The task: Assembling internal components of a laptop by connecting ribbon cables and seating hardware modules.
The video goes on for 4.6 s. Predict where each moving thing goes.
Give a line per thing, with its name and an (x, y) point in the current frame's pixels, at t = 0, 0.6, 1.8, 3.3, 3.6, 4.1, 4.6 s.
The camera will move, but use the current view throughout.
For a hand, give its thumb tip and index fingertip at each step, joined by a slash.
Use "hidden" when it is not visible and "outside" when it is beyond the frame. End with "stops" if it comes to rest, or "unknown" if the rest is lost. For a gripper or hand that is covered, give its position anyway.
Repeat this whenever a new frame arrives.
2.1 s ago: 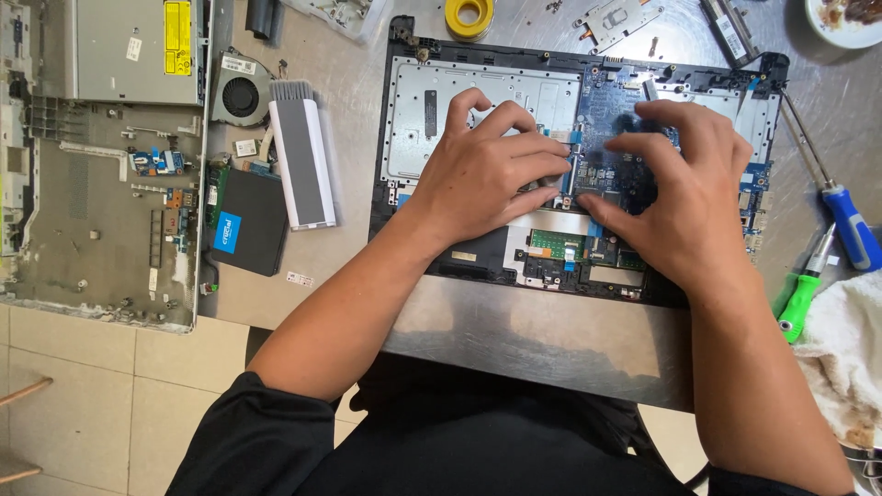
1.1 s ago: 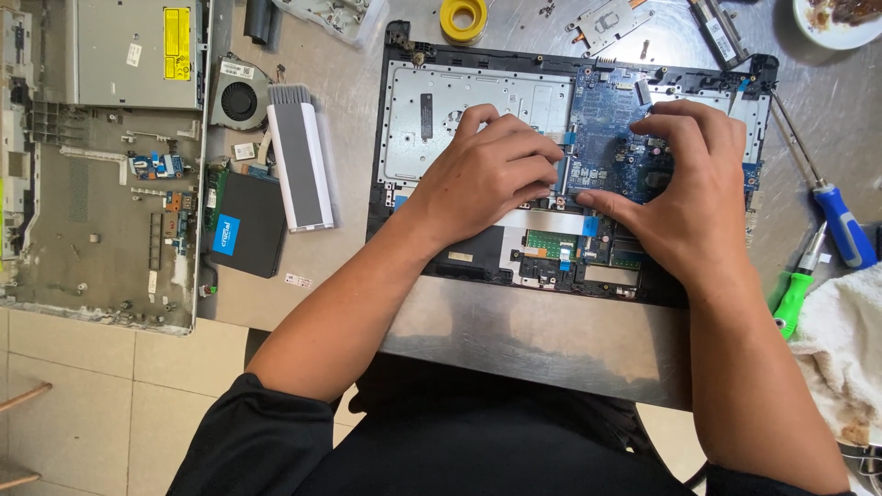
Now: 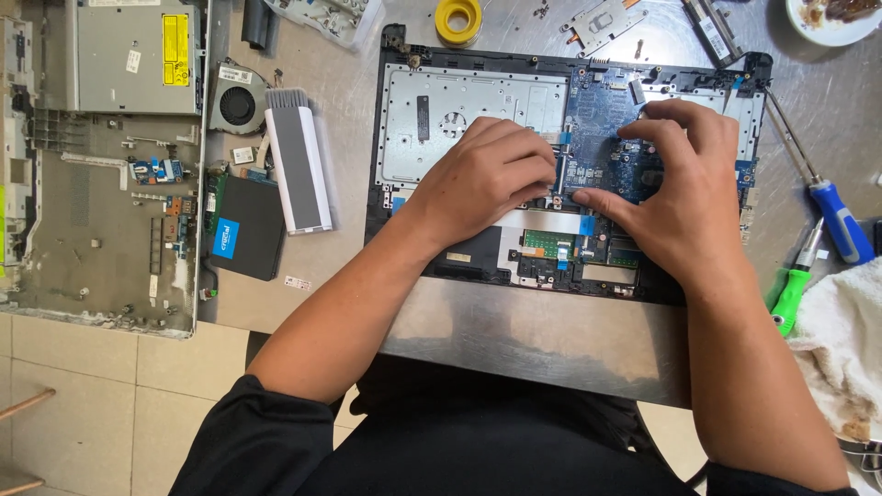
wide grey ribbon cable: (543, 190) hidden (539, 172) stops
left hand: (546, 184)/(547, 180) (547, 186)/(555, 181) (544, 196)/(552, 156) (550, 201)/(556, 154) (546, 203)/(547, 151) (551, 199)/(551, 158) (552, 200)/(553, 157)

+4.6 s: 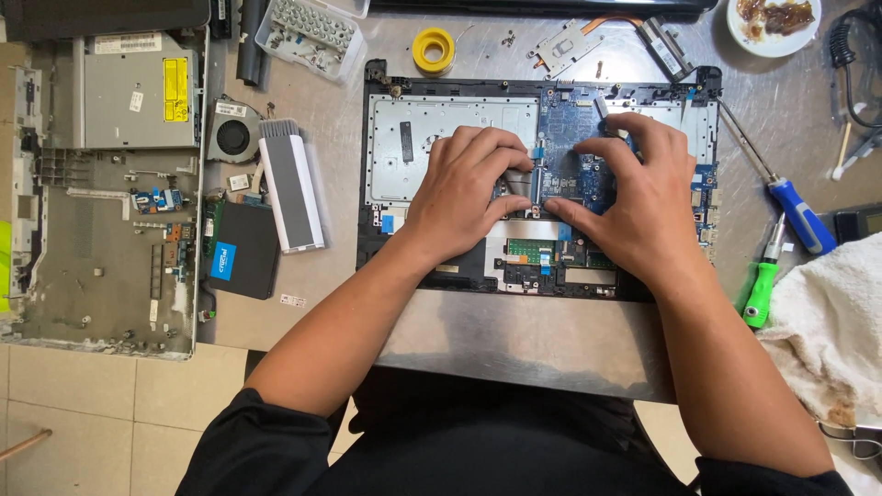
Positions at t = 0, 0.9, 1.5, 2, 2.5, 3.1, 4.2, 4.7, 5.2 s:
blue laptop motherboard: (586, 176) (631, 196) (678, 222) (685, 217) (688, 220) (689, 225) (687, 226) (623, 198) (584, 186)
left hand: (531, 207)/(528, 167) (585, 268)/(606, 230) (624, 285)/(710, 182) (632, 265)/(700, 186) (642, 267)/(704, 187) (658, 270)/(706, 197) (667, 271)/(709, 193) (540, 237)/(575, 139) (518, 220)/(520, 161)
right hand: (550, 205)/(579, 147) (724, 272)/(733, 212) (717, 276)/(715, 193) (717, 278)/(731, 183) (719, 274)/(731, 188) (719, 275)/(722, 193) (720, 277)/(727, 183) (720, 280)/(719, 184) (562, 220)/(566, 143)

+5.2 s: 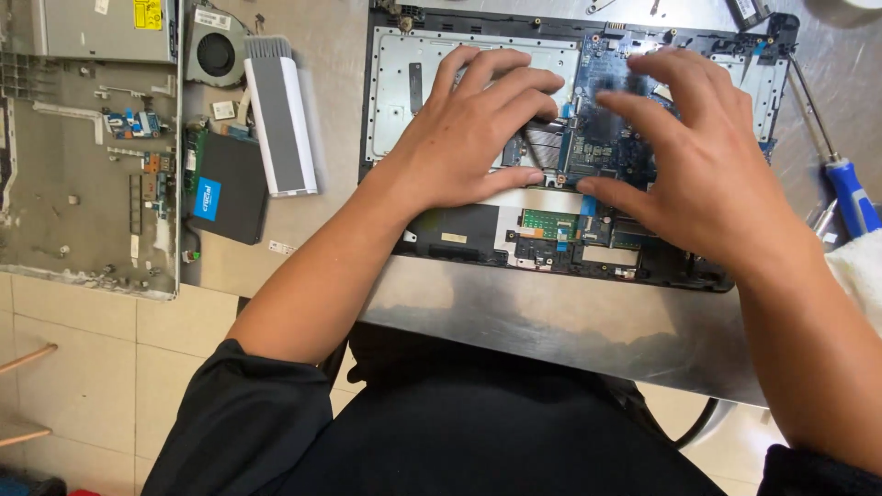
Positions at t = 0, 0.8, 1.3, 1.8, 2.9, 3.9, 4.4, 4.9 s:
blue laptop motherboard: (620, 149) (626, 169) (619, 124) (594, 140) (590, 143) (592, 142) (595, 137) (603, 136)
left hand: (537, 181)/(548, 112) (538, 181)/(547, 103) (535, 201)/(547, 113) (531, 205)/(542, 114) (533, 194)/(546, 126) (531, 178)/(543, 128) (534, 175)/(545, 125) (537, 174)/(548, 126)
right hand: (588, 187)/(608, 95) (584, 132)/(606, 32) (596, 182)/(592, 43) (583, 197)/(565, 62) (574, 200)/(568, 80) (576, 199)/(561, 85) (576, 195)/(568, 79) (577, 195)/(576, 86)

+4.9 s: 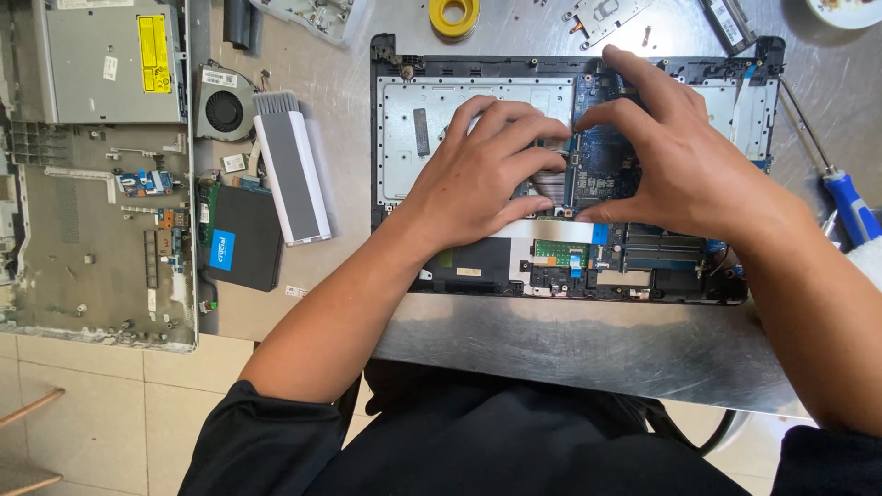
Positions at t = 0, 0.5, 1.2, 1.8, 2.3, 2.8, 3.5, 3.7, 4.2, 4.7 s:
blue laptop motherboard: (611, 168) (612, 170) (615, 173) (623, 186) (622, 190) (622, 191) (679, 194) (680, 196) (725, 207) (714, 192)
left hand: (547, 207)/(557, 164) (548, 210)/(564, 161) (548, 205)/(553, 167) (551, 206)/(551, 169) (548, 208)/(552, 169) (549, 208)/(553, 170) (573, 216)/(591, 180) (603, 267)/(645, 224) (629, 274)/(657, 234) (633, 273)/(662, 230)
right hand: (588, 225)/(581, 123) (590, 224)/(583, 128) (588, 223)/(583, 131) (581, 239)/(574, 187) (578, 242)/(573, 192) (577, 239)/(570, 191) (758, 284)/(772, 228) (757, 276)/(766, 226) (752, 271)/(769, 205) (755, 272)/(760, 199)

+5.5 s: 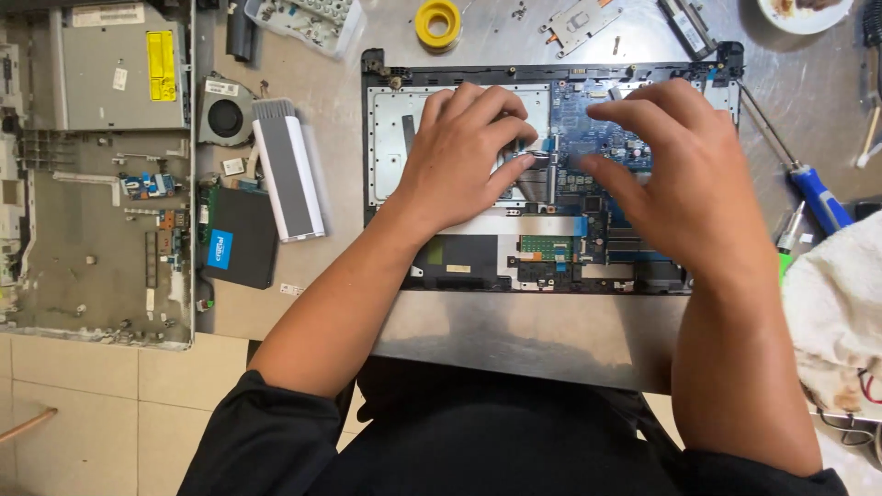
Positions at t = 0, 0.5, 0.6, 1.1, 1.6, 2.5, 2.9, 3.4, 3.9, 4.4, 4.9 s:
left hand: (532, 162)/(531, 140) (520, 152)/(529, 142) (520, 151)/(529, 141) (513, 143)/(532, 126) (503, 138)/(518, 141) (541, 147)/(540, 127) (542, 142)/(547, 134) (539, 142)/(549, 132) (541, 143)/(551, 142) (548, 145)/(551, 147) (553, 144)/(554, 146)
right hand: (589, 162)/(598, 109) (560, 153)/(556, 127) (557, 152)/(552, 125) (555, 145)/(552, 131) (547, 143)/(548, 134) (558, 129)/(581, 110) (586, 122)/(588, 111) (579, 139)/(561, 133) (586, 146)/(561, 141) (599, 147)/(583, 143) (591, 147)/(574, 140)

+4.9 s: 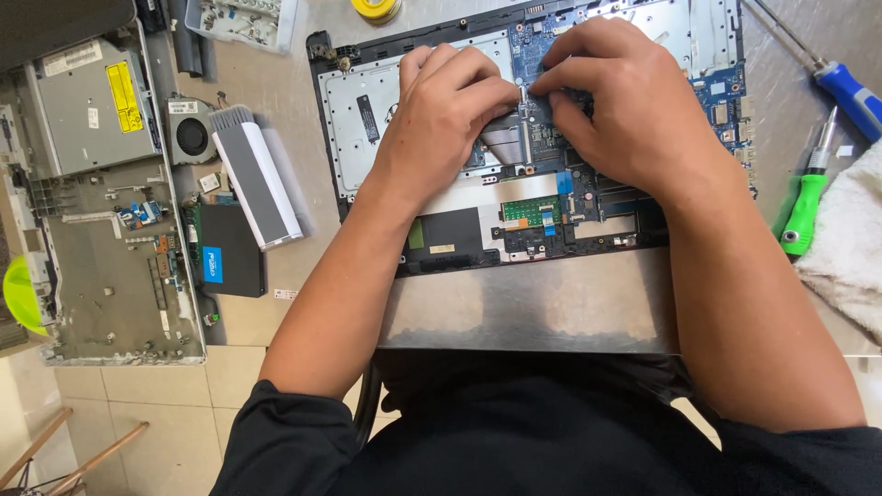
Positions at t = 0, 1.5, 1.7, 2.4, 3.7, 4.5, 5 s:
left hand: (509, 97)/(512, 100) (507, 103)/(506, 102) (510, 104)/(507, 102) (509, 103)/(508, 105) (505, 109)/(505, 78) (504, 107)/(500, 89) (513, 106)/(500, 96)
right hand: (557, 93)/(537, 88) (551, 92)/(525, 80) (551, 91)/(527, 88) (546, 93)/(526, 81) (545, 99)/(523, 97) (540, 103)/(527, 92) (534, 97)/(523, 84)

